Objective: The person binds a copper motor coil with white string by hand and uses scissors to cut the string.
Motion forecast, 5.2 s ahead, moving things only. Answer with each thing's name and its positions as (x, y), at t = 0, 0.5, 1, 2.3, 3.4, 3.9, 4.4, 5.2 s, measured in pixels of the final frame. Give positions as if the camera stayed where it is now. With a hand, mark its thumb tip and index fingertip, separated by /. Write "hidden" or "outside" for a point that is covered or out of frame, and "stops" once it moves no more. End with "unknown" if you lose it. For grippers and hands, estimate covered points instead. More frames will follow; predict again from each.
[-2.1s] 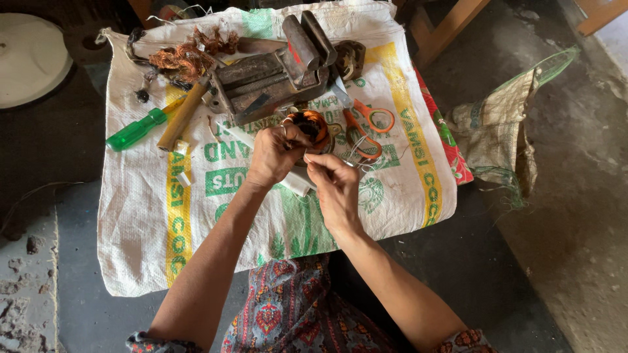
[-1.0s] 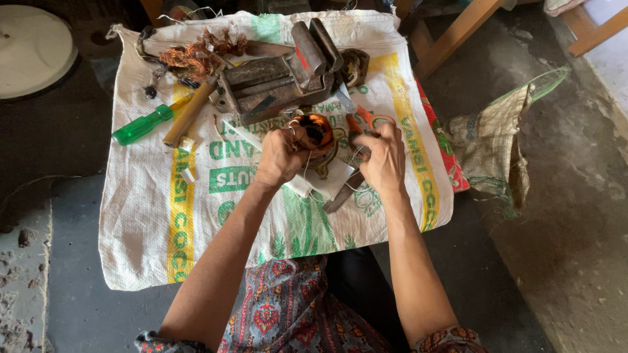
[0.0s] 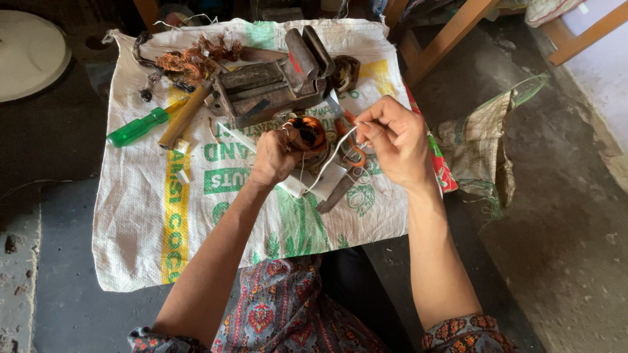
white string: (339, 147) (348, 171) (353, 165) (345, 157) (347, 174) (328, 164) (334, 158) (337, 154)
right hand: (362, 121)/(364, 125) (311, 222)/(309, 214) (368, 165)/(367, 151) (367, 152)/(364, 154) (342, 141)/(339, 124) (327, 169)/(339, 147) (336, 158)/(341, 152) (340, 140)/(348, 134)

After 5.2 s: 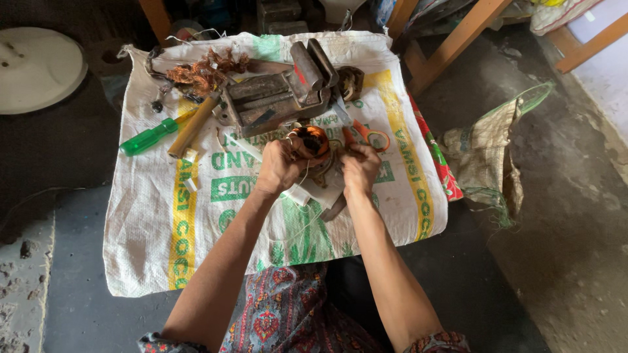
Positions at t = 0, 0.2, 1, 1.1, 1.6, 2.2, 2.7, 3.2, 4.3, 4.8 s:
white string: (339, 160) (347, 175) (345, 176) (347, 177) (354, 167) (353, 165) (356, 167) (355, 166) stops
right hand: (342, 146)/(350, 140) (356, 154)/(364, 148) (332, 168)/(335, 166) (337, 166)/(339, 166) (344, 170)/(346, 169) (337, 176)/(340, 175) (333, 186)/(336, 186) (334, 187)/(336, 186) (337, 178)/(338, 175) (338, 178)/(338, 176)

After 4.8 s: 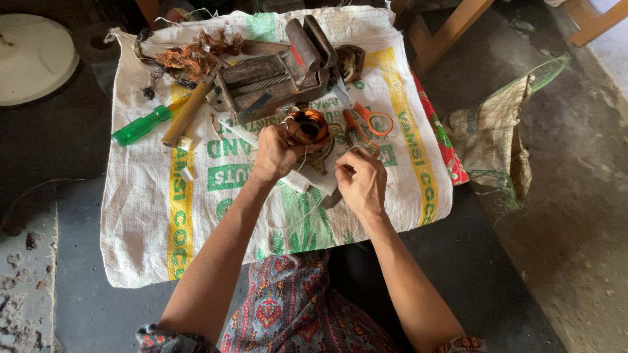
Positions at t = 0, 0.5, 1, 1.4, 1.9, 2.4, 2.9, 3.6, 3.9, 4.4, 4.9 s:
white string: (357, 150) (349, 152) (340, 153) (333, 149) (319, 160) (316, 162) (321, 163) (322, 151) (325, 147) (353, 160) (355, 158)
right hand: (340, 166)/(339, 164) (339, 166)/(339, 164) (337, 171)/(326, 155) (331, 163)/(324, 152) (321, 160)/(328, 158) (325, 171)/(319, 160) (330, 171)/(320, 156) (331, 158)/(331, 153) (331, 147)/(331, 137) (323, 146)/(321, 142) (320, 142)/(323, 141)

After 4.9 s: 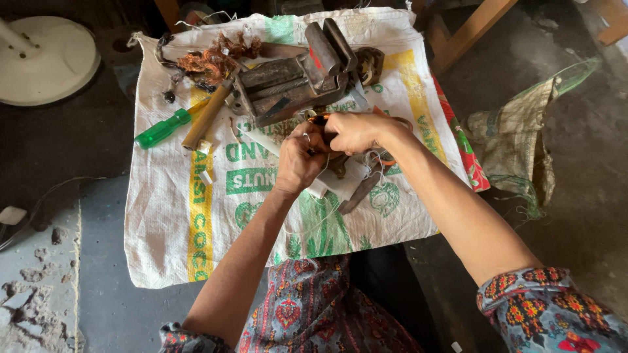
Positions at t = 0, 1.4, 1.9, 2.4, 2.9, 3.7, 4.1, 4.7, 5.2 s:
white string: (373, 162) (366, 172) (363, 113) (357, 145) (352, 160) (367, 147) (383, 145) (390, 156) (384, 158)
right hand: (337, 145)/(340, 144) (322, 119)/(322, 111) (429, 47)/(444, 40) (366, 97)/(368, 90) (354, 167)/(356, 155) (380, 140)/(370, 148) (412, 149)/(388, 132) (408, 161)/(404, 128) (394, 168)/(389, 142)

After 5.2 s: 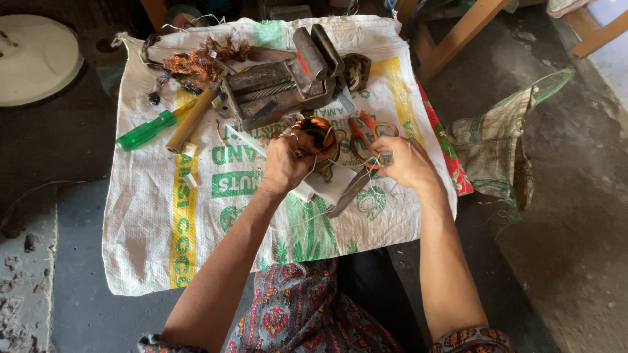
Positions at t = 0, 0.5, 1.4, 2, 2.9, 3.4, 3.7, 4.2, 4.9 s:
white string: (372, 164) (356, 176) (337, 138) (336, 121) (343, 167) (349, 170) (336, 152) (335, 161) (362, 177)
right hand: (382, 173)/(377, 148) (370, 194)/(374, 187) (346, 135)/(347, 128) (350, 98)/(357, 108) (303, 214)/(294, 207) (305, 210)/(308, 182) (318, 193)/(320, 169) (334, 186)/(334, 171) (373, 195)/(382, 183)

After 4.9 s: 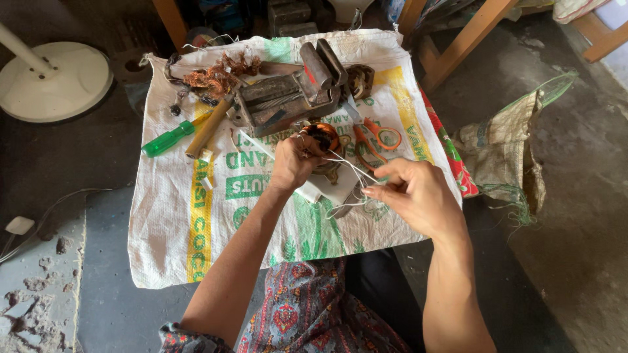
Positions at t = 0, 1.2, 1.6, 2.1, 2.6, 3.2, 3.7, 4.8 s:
white string: (358, 176) (352, 157) (359, 158) (352, 157) (343, 151) (337, 151) (345, 155) (370, 178)
right hand: (369, 192)/(377, 181) (371, 124)/(379, 125) (379, 141)/(393, 116) (339, 190)/(335, 187) (341, 169)/(349, 150) (340, 158)/(340, 152) (350, 157)/(355, 158) (443, 222)/(432, 218)

